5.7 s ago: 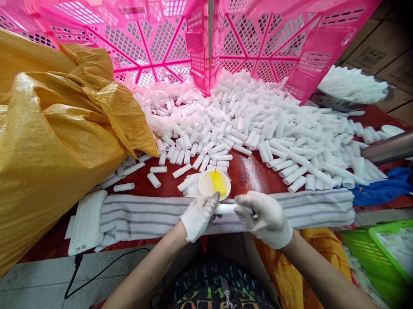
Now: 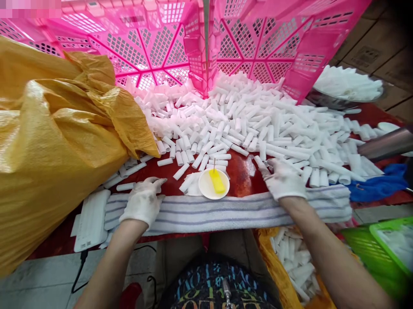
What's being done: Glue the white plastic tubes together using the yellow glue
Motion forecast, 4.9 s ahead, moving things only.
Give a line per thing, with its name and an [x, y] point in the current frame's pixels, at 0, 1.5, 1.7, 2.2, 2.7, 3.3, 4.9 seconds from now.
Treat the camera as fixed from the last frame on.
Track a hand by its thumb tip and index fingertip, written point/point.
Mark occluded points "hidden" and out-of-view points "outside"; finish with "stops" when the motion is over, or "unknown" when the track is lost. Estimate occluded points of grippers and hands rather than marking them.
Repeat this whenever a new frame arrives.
white plastic tube: [261, 166] [221, 187] [225, 192] [237, 190] [243, 202] [263, 234] hidden
white plastic tube: hidden [194, 181] [194, 183] [223, 206] [225, 205] [252, 232] hidden
left hand: [161, 193]/[166, 181] [197, 180]/[196, 177] [199, 184]/[199, 178] [231, 205]/[229, 192] [232, 206]/[230, 203] [258, 211]/[256, 237] [214, 196]/[218, 182]
right hand: [260, 167]/[265, 167] [227, 190]/[226, 186] [231, 193]/[234, 190] [244, 180]/[245, 187] [247, 193]/[247, 196] [269, 223]/[266, 234] [283, 149]/[288, 140]

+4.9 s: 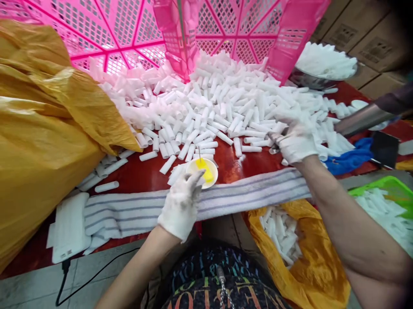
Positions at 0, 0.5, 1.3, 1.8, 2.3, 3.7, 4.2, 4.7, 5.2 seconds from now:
white plastic tube: [277, 131] [205, 165] [209, 176] [214, 174] [219, 193] hidden hidden hidden hidden
white plastic tube: hidden [183, 179] [177, 171] [189, 178] [209, 194] hidden hidden hidden hidden
white plastic tube: hidden hidden hidden hidden hidden hidden [218, 165] [215, 175] [217, 182]
white plastic tube: hidden hidden hidden hidden hidden hidden hidden [189, 181] [198, 183]
left hand: [199, 186]/[203, 170] [186, 182]/[183, 172] [184, 174]/[178, 164] [198, 181]/[192, 173] [210, 179]/[215, 197] [170, 161]/[168, 154] [174, 168]/[169, 164] [196, 177]/[199, 174] [205, 185]/[205, 180]
right hand: [266, 132]/[271, 122] [210, 159]/[209, 159] [215, 178]/[212, 172] [219, 170]/[219, 169] [220, 184]/[224, 195] [234, 143]/[238, 140] [220, 169]/[217, 159] [221, 181]/[215, 170] [222, 175]/[213, 181]

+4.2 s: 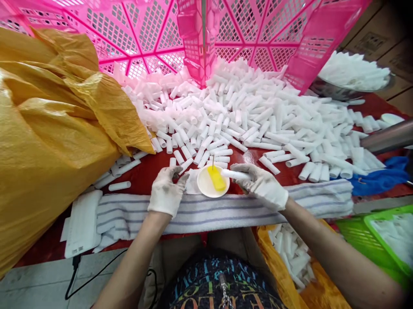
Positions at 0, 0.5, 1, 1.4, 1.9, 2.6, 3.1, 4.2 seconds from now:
white plastic tube: [234, 175] [230, 186] [233, 194] [220, 177] [223, 182] [253, 174] [259, 179] [245, 215]
white plastic tube: hidden [204, 190] [213, 193] [186, 178] [189, 176] [183, 180] hidden hidden
white plastic tube: hidden hidden hidden hidden hidden hidden [188, 165] [232, 213]
left hand: [187, 174]/[183, 169] [211, 187]/[214, 184] [220, 196]/[220, 191] [188, 181]/[184, 174] [190, 179]/[187, 172] [171, 158]/[177, 151] [200, 169]/[190, 154] [238, 197]/[236, 215]
right hand: [236, 180]/[233, 169] [236, 192]/[230, 181] [240, 188]/[227, 191] [225, 177]/[223, 173] [227, 186]/[223, 176] [266, 168]/[259, 168] [271, 173]/[265, 173] [247, 207]/[248, 216]

